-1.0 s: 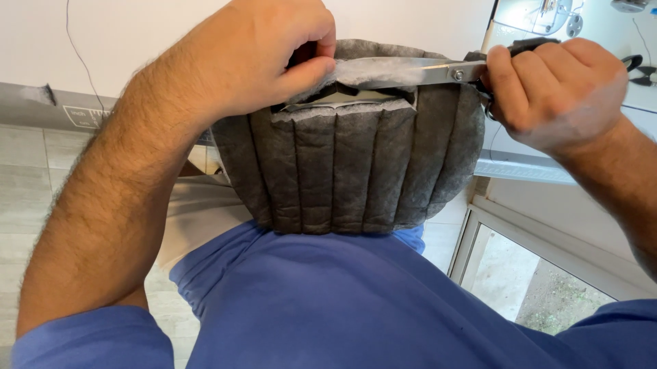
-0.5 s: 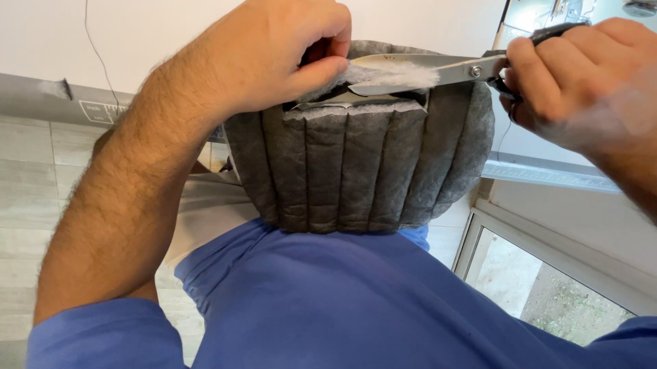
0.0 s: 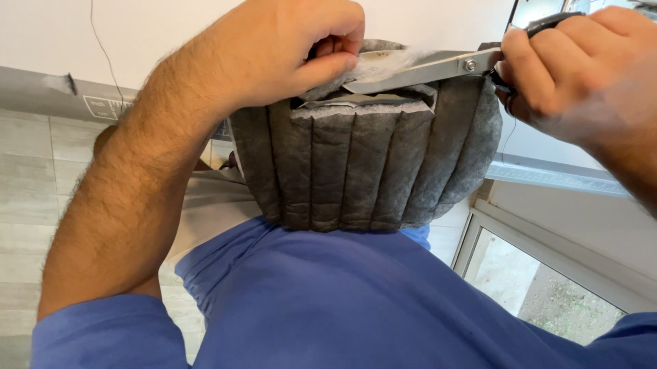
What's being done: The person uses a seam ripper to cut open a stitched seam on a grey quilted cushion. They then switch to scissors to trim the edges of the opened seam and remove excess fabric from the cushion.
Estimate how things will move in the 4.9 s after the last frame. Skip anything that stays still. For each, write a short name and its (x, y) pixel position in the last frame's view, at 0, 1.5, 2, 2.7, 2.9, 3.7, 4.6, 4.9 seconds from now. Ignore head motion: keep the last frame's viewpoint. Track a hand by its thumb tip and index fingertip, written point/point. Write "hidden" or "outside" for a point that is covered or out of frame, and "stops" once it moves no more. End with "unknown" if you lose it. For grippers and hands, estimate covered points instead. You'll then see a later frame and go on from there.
large metal scissors with black handles: (469, 65) (453, 73) (450, 76) (453, 77) (451, 76) (450, 70) (450, 67) (451, 65)
strip of white batting: (375, 67) (362, 78) (368, 81) (363, 83) (365, 82) (368, 74) (373, 65) (376, 65)
left hand: (348, 63)/(338, 59) (286, 57)/(301, 58) (312, 80)/(303, 79) (297, 56)/(293, 65) (293, 63)/(306, 69) (311, 65)/(291, 72) (321, 61)/(297, 67) (319, 56)/(292, 62)
right hand: (503, 56)/(520, 38) (488, 58)/(495, 44) (487, 62)/(492, 47) (478, 63)/(493, 48) (482, 61)/(492, 47) (476, 63)/(489, 46) (478, 56)/(487, 47) (484, 58)/(492, 50)

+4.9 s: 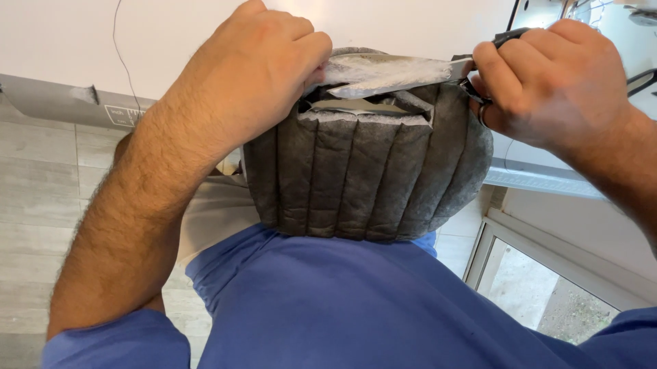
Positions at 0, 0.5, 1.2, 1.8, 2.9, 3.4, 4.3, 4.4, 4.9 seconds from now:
large metal scissors with black handles: (452, 71) (451, 74) (446, 72) (438, 73) (432, 84) (431, 86) (404, 92) (404, 93) (476, 91)
grey quilted cushion: (366, 153) (368, 153) (369, 153) (371, 154) (375, 153) (377, 156) (379, 158) (380, 158) (367, 152)
strip of white batting: (378, 72) (367, 71) (344, 68) (341, 74) (340, 77) (338, 82) (344, 85) (343, 82) (306, 48)
left hand: (323, 65)/(298, 70) (314, 63)/(300, 69) (307, 75)/(305, 72) (309, 78)/(314, 79) (305, 84)/(319, 73) (309, 82)/(322, 69) (339, 72)/(339, 65) (338, 70)/(336, 65) (287, 28)/(289, 24)
right hand: (484, 63)/(492, 56) (491, 59)/(509, 77) (471, 57)/(509, 68) (461, 56)/(507, 68) (461, 89)/(490, 85) (465, 90)/(488, 84) (434, 106)/(463, 95) (435, 105)/(464, 96) (510, 115)/(500, 89)

